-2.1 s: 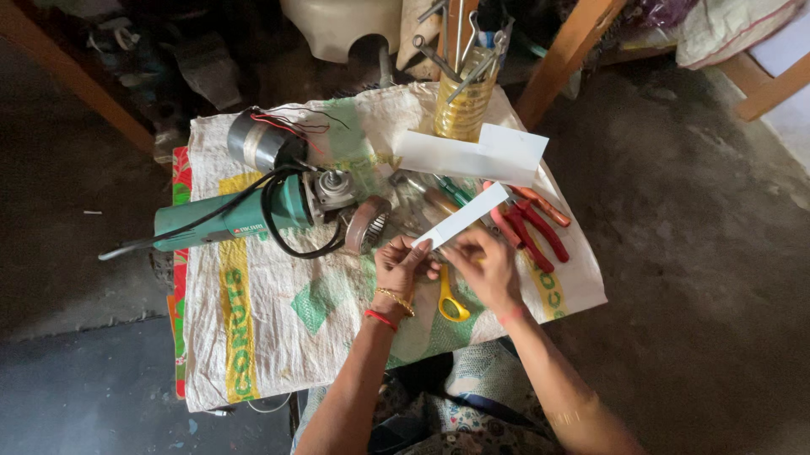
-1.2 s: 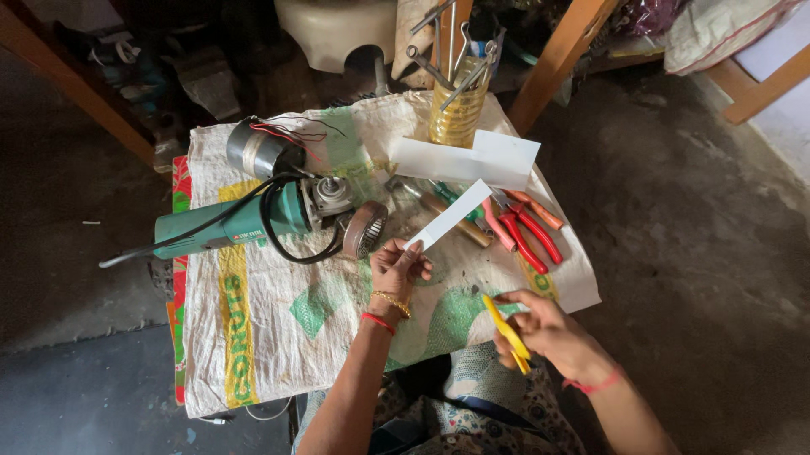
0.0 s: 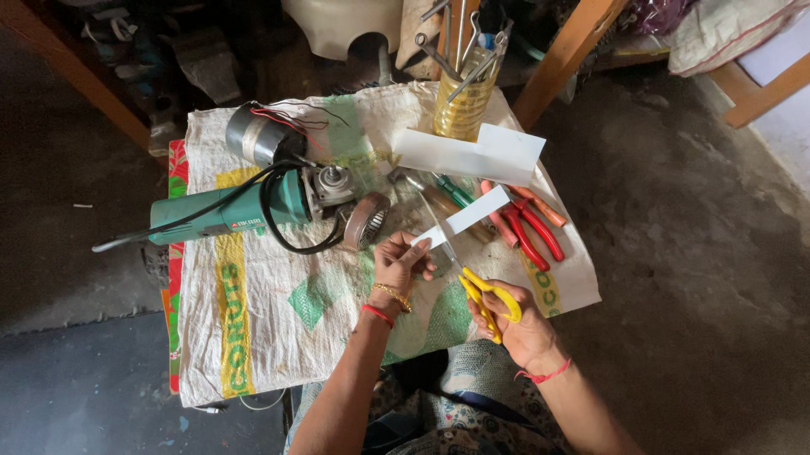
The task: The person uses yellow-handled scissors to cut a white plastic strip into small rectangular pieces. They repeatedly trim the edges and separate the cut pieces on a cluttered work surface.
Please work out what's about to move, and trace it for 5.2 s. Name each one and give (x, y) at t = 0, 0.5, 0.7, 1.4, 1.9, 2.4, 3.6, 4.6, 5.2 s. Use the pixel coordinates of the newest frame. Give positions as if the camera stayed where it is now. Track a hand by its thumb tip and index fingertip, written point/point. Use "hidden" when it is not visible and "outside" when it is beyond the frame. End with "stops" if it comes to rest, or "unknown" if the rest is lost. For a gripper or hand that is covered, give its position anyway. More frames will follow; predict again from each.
small white plastic piece: hidden hidden hidden (433, 242) (432, 245) (431, 234) (423, 224) stops
left hand: (424, 241)/(422, 248) (424, 242)/(421, 248) (424, 242)/(421, 248) (433, 248)/(427, 252) (422, 258)/(422, 240) (430, 248)/(413, 233) (426, 228)/(419, 228) (425, 236)/(423, 223) (427, 236)/(424, 226)
right hand: (487, 296)/(470, 292) (485, 306)/(472, 292) (488, 303)/(473, 292) (471, 287)/(480, 253) (442, 244)/(446, 242) (445, 244)/(446, 233) (483, 307)/(477, 281) (458, 311)/(461, 282) (464, 314)/(463, 284)

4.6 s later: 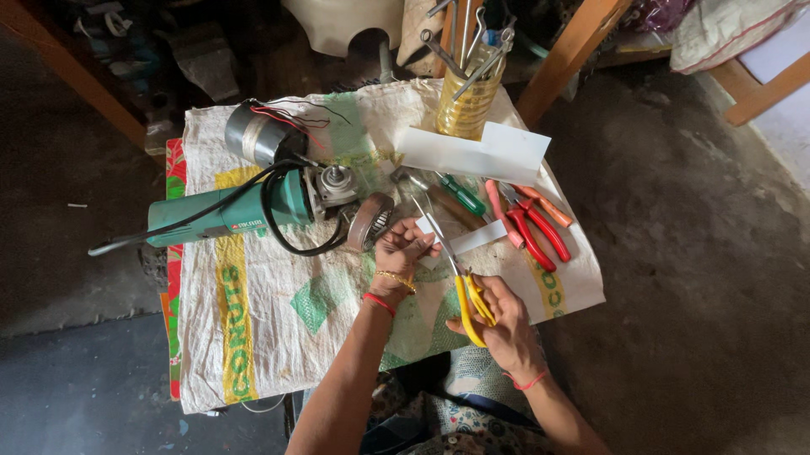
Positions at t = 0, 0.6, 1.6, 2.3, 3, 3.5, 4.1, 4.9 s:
small white plastic piece: (428, 226) (429, 230) (432, 232) (432, 232) (432, 237) (431, 239) (431, 242) (433, 246)
left hand: (428, 238)/(426, 225) (430, 238)/(427, 228) (431, 242)/(429, 230) (432, 240)/(428, 231) (426, 233)/(429, 235) (429, 234)/(429, 239) stops
right hand: (463, 315)/(465, 285) (469, 318)/(467, 288) (461, 314)/(466, 289) (467, 317)/(467, 290) (471, 316)/(468, 288) (454, 319)/(466, 293) (442, 318)/(461, 291) (441, 312)/(457, 283)

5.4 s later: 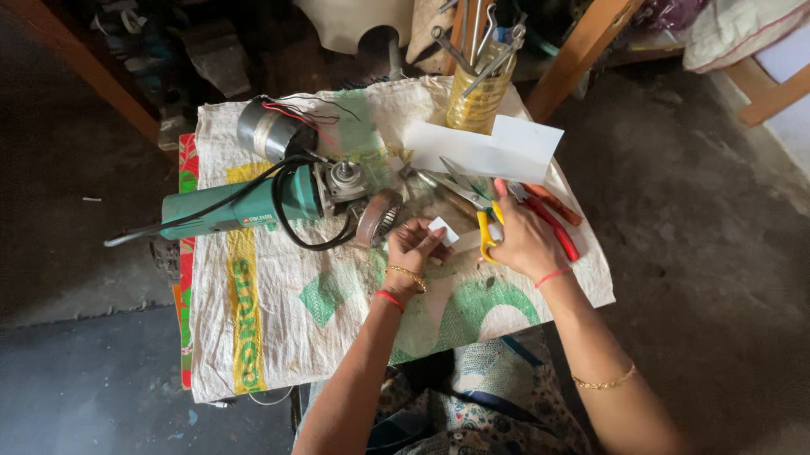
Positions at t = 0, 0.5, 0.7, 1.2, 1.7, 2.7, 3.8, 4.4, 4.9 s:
yellow-handled scissors: (483, 210) (469, 246) stops
small white plastic piece: (443, 231) (455, 237) (441, 233) (425, 226) stops
left hand: (440, 230)/(440, 231) (455, 246)/(451, 240) (440, 236)/(434, 231) (413, 265)/(409, 262) (432, 251)/(428, 254) (435, 245)/(430, 247) (439, 263)/(437, 250) stops
right hand: (483, 252)/(501, 186) (481, 235)/(483, 209) (432, 260)/(437, 238) (491, 239)/(504, 236) (491, 224)/(496, 226) (457, 244)/(469, 219) (456, 246)/(471, 213) stops

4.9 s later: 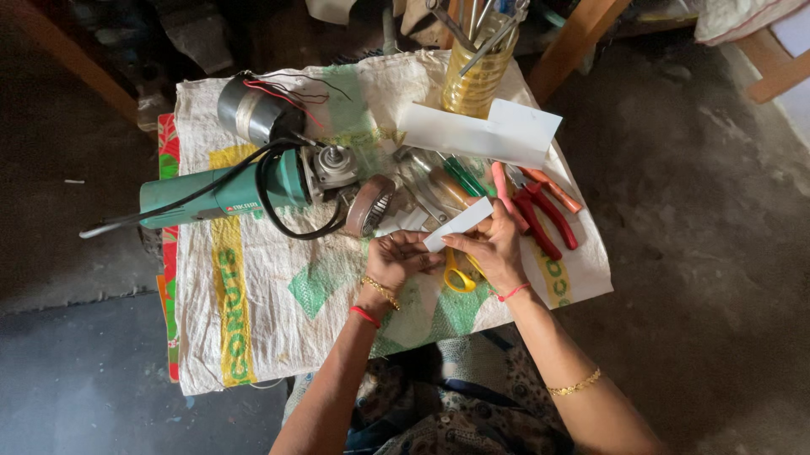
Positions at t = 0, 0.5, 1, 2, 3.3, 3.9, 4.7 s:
yellow-handled scissors: (453, 258) (453, 258) (454, 246) (523, 296) (473, 276) (475, 282) (478, 275)
white plastic strip: (458, 224) (458, 223) (446, 217) (440, 216) (447, 224) (448, 227) (453, 238)
left hand: (432, 256)/(429, 241) (434, 244)/(430, 243) (424, 239)/(421, 238) (419, 236)/(417, 238) (426, 242)/(423, 241) (426, 245)/(424, 243) (434, 252)/(431, 251)
right hand: (446, 238)/(468, 204) (445, 238)/(467, 207) (456, 284)/(476, 252) (555, 328)/(528, 300) (500, 289)/(484, 292) (500, 303)/(493, 306) (483, 307)/(498, 301)

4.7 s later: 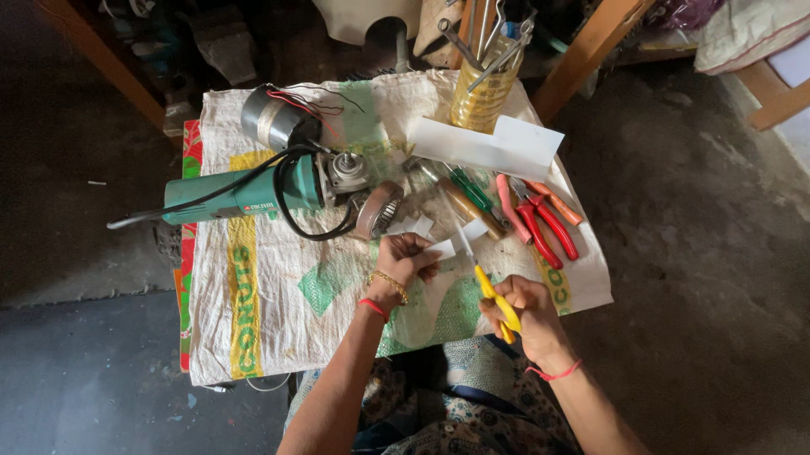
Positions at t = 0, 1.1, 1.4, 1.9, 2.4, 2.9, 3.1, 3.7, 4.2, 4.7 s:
left hand: (437, 253)/(435, 253) (430, 246)/(428, 248) (433, 246)/(430, 249) (434, 252)/(427, 247) (430, 245)/(426, 240) (429, 244)/(426, 239) (430, 245)/(425, 238) (433, 245)/(430, 242) stops
right hand: (484, 304)/(498, 300) (445, 246)/(447, 246) (445, 245)/(444, 242) stops

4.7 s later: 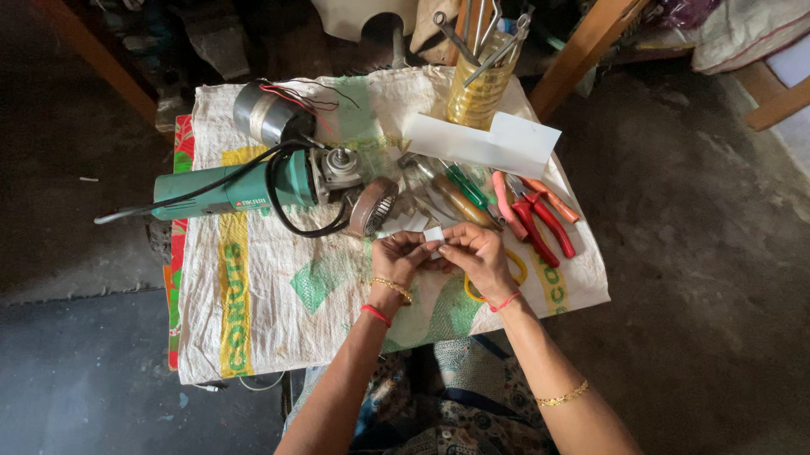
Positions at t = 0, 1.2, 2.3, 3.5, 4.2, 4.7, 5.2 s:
small white plastic piece: (434, 235) (425, 232) (420, 223) (425, 241) hidden hidden hidden
small white plastic piece: (433, 253) (433, 253) (433, 253) hidden (444, 248) (446, 243) (427, 232)
left hand: (432, 242)/(431, 244) (426, 239)/(421, 243) (418, 235)/(419, 230) (423, 256)/(423, 251) (442, 254)/(446, 242) (440, 249)/(438, 250) (430, 240)/(420, 224)
right hand: (443, 248)/(439, 239) (482, 295)/(487, 256) (470, 306)/(477, 269) (465, 295)/(479, 272) (457, 265)/(460, 254) (449, 259)/(452, 261) (470, 305)/(477, 268)

